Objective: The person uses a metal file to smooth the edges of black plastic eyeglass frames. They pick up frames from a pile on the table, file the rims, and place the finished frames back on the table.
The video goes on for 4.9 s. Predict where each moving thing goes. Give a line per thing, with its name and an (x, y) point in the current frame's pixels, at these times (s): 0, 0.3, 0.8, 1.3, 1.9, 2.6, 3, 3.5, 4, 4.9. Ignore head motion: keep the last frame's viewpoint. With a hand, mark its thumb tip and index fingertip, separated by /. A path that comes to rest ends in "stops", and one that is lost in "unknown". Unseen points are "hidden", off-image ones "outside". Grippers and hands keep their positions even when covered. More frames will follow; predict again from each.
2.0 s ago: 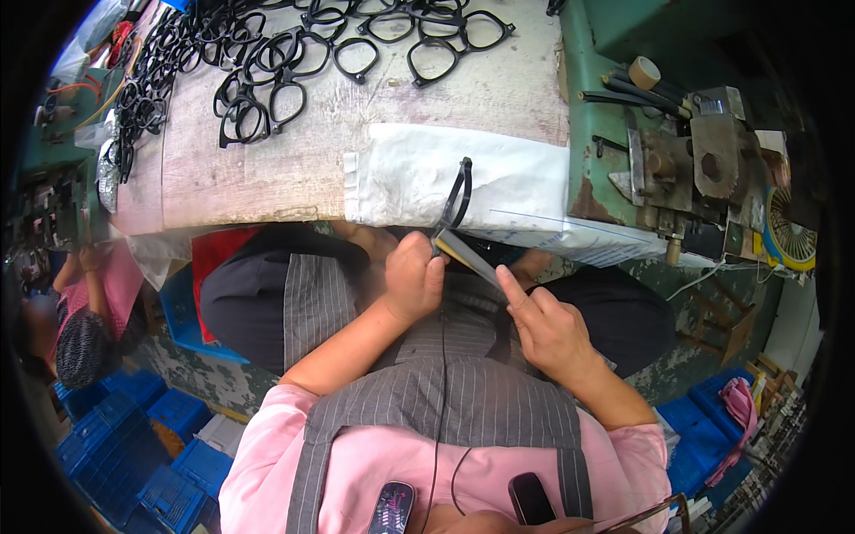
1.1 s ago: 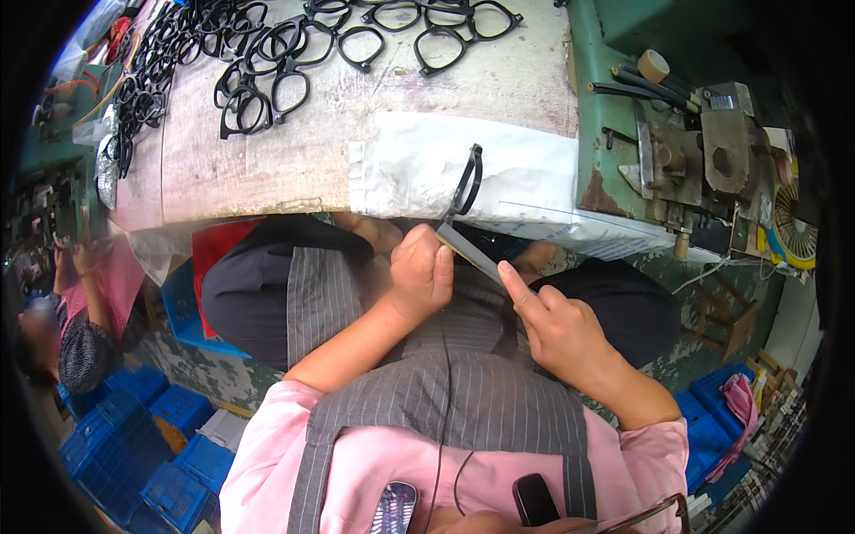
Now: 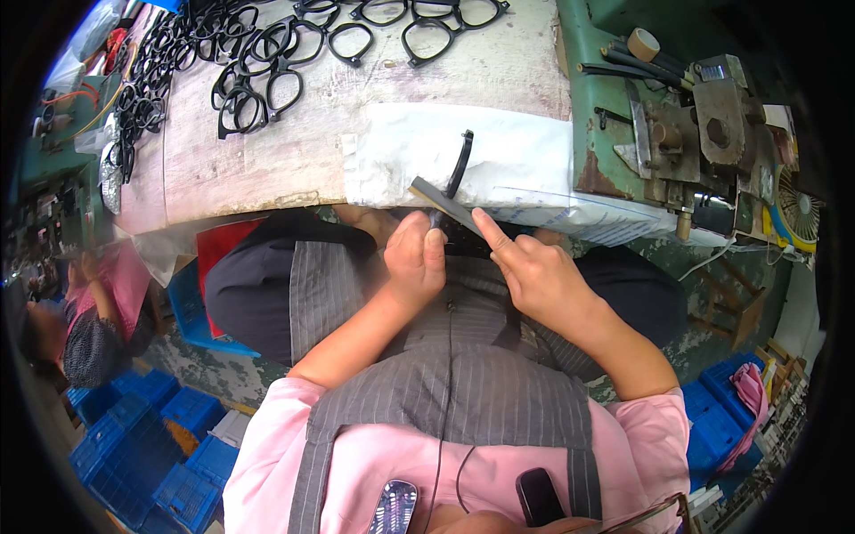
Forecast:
flat metal file: (449, 206) (458, 220) (448, 208) (481, 244) (444, 210) (439, 206) (443, 209) (485, 256) (471, 233) (435, 219)
left hand: (435, 229)/(435, 236) (438, 228)/(438, 235) (436, 230)/(437, 240) (441, 233)/(440, 243) (440, 235)/(439, 242) (444, 236)/(443, 241) (442, 237)/(441, 242) (442, 237)/(442, 240) (450, 238)/(444, 245) (442, 237)/(443, 236)
right hand: (504, 264)/(484, 213) (506, 277)/(487, 226) (503, 258)/(481, 213) (531, 291)/(513, 248) (499, 263)/(479, 216) (490, 261)/(472, 214) (500, 261)/(478, 215) (535, 305)/(518, 263) (519, 279)/(494, 232) (505, 264)/(469, 228)

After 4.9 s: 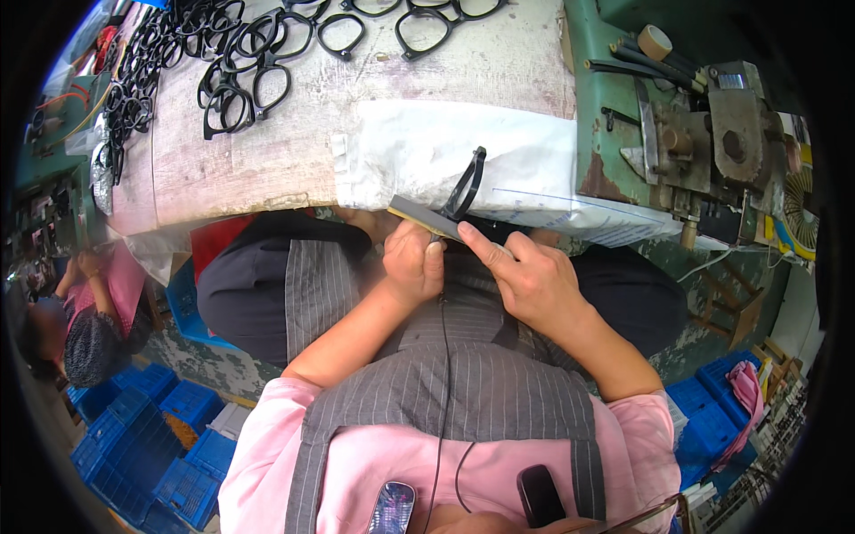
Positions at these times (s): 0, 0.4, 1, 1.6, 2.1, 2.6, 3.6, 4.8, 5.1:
flat metal file: (430, 220) (445, 214) (476, 246) (453, 224) (480, 245) (458, 227) (529, 200) (516, 199) (518, 199)
left hand: (438, 239)/(439, 237) (439, 241)/(439, 245) (437, 239)/(437, 243) (438, 240)/(439, 243) (436, 237)/(436, 242) (441, 238)/(436, 246) (435, 236)/(437, 243) (461, 247)/(451, 248) (458, 249)/(451, 249)
right hand: (503, 267)/(466, 231) (513, 273)/(480, 232) (536, 301)/(505, 262) (518, 271)/(481, 236) (541, 294)/(509, 261) (517, 280)/(485, 242) (540, 259)/(551, 224) (523, 250)/(536, 216) (524, 251)/(537, 217)

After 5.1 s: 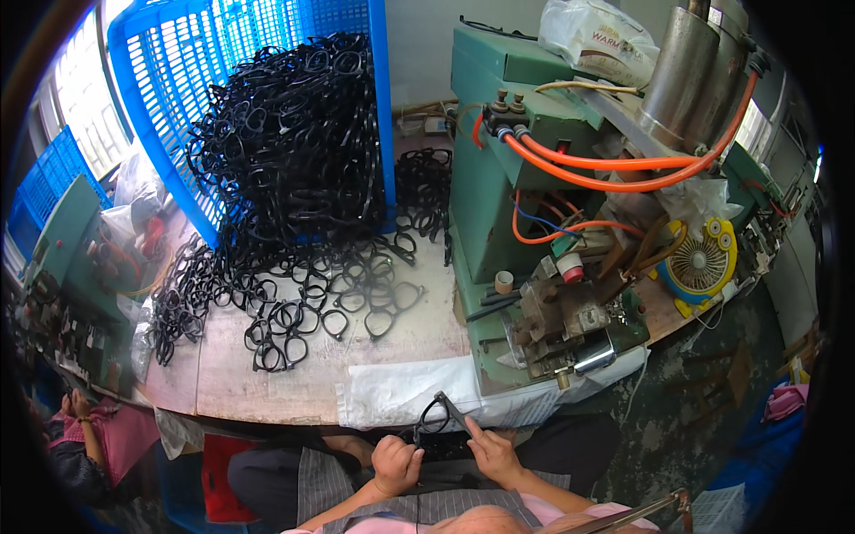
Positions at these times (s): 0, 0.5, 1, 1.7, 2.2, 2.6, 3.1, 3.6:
flat metal file: (454, 411) (454, 411) (454, 411) (460, 409) (459, 410) (457, 411) (460, 409) (400, 354)
black plastic eyeglass frame: (419, 427) (419, 426) (418, 429) hidden hidden (300, 326) (322, 338) (364, 393)
black plastic eyeglass frame: hidden hidden hidden hidden hidden hidden (334, 315) (372, 339)
left hand: (420, 450)/(415, 450) (415, 442)/(410, 442) (414, 441)/(408, 439) (341, 414)/(336, 403) (279, 338)/(274, 339) (293, 318)/(298, 317) (306, 334)/(314, 337) (345, 401)/(357, 397)
right hand: (469, 444)/(468, 418) (469, 444)/(468, 417) (469, 442)/(469, 417) (475, 441)/(472, 417) (474, 441)/(472, 416) (473, 442)/(470, 417) (474, 441)/(474, 413) (391, 399)/(391, 378)

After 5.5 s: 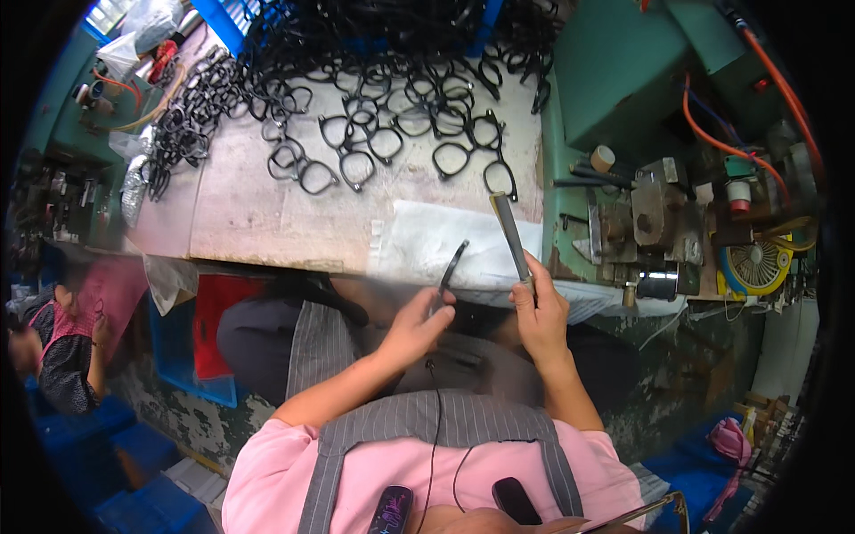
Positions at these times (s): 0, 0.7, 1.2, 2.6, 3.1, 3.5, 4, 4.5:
flat metal file: (512, 240) (457, 314) (449, 315) (455, 318) (448, 313) (453, 340) (450, 316) (446, 305)
black plastic eyeglass frame: (444, 284) (442, 296) stops
left hand: (449, 312)/(448, 299) (445, 311)/(436, 303) stops
right hand: (513, 284)/(524, 252) (493, 353)/(475, 319) (488, 351)/(467, 315) (487, 350)/(470, 312) (482, 349)/(468, 311) (491, 374)/(474, 341) (483, 349)/(468, 311) (480, 341)/(467, 303)

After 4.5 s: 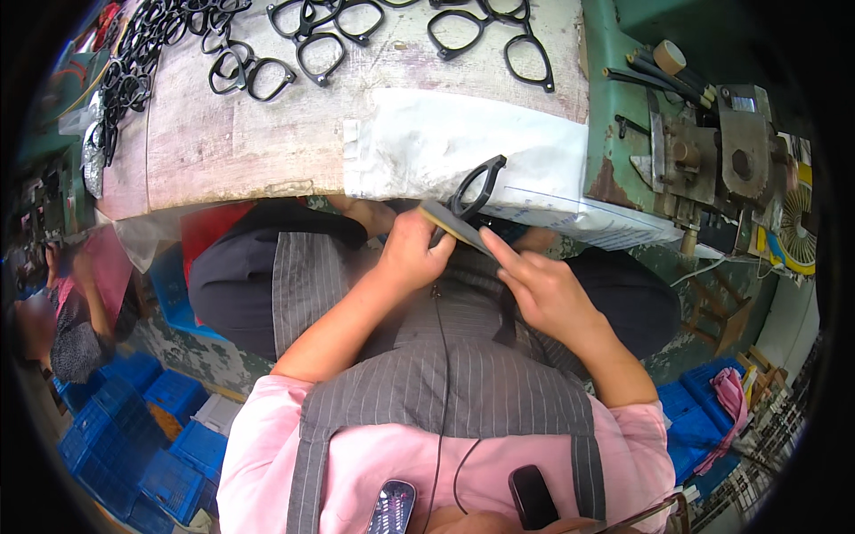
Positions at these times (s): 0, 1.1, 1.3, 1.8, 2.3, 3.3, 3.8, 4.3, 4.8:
flat metal file: (457, 227) (489, 186) (481, 186) (474, 241) (458, 227) (446, 217) (439, 204) (449, 217) (445, 216)
black plastic eyeglass frame: (456, 214) (479, 183) (444, 179) (448, 205) stops
left hand: (451, 232)/(448, 224) (463, 242)/(471, 228) (440, 232)/(448, 232) (441, 242)/(442, 239) (443, 237)/(440, 243) (438, 235)/(438, 240) (435, 237)/(436, 235) (438, 235)/(436, 236) (443, 238)/(436, 243)
right hand: (501, 273)/(484, 226) (469, 255)/(468, 246) (486, 253)/(476, 236) (526, 297)/(510, 252) (512, 281)/(485, 231) (494, 277)/(476, 221) (485, 262)/(470, 210) (494, 274)/(493, 232) (486, 255)/(480, 230)

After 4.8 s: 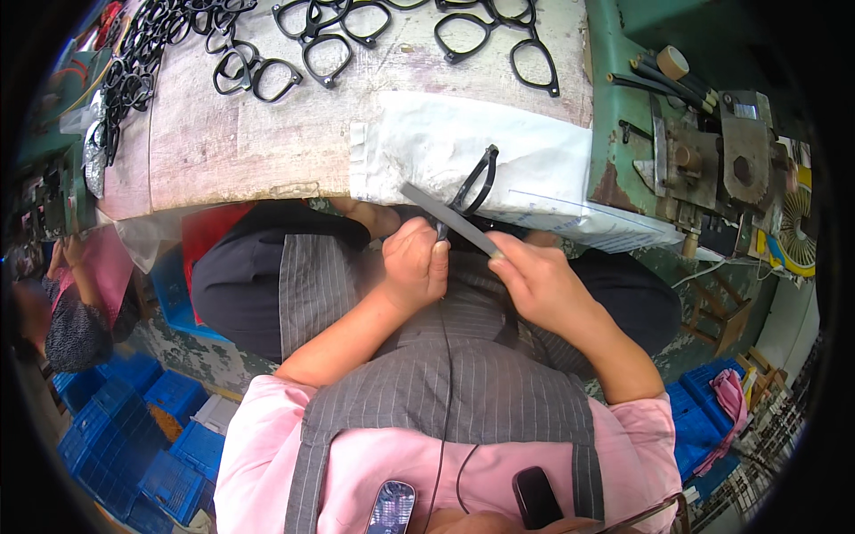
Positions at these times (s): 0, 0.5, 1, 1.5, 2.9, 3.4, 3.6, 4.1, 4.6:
flat metal file: (450, 219) (441, 210) (427, 199) (443, 229) (438, 210) (419, 204) (439, 218) (442, 217) (428, 198)
right hand: (490, 258)/(484, 232) (484, 256)/(481, 226) (475, 250)/(476, 216) (493, 274)/(492, 240) (484, 257)/(486, 226) (471, 253)/(470, 219) (479, 264)/(478, 230) (480, 255)/(483, 223) (474, 249)/(475, 219)

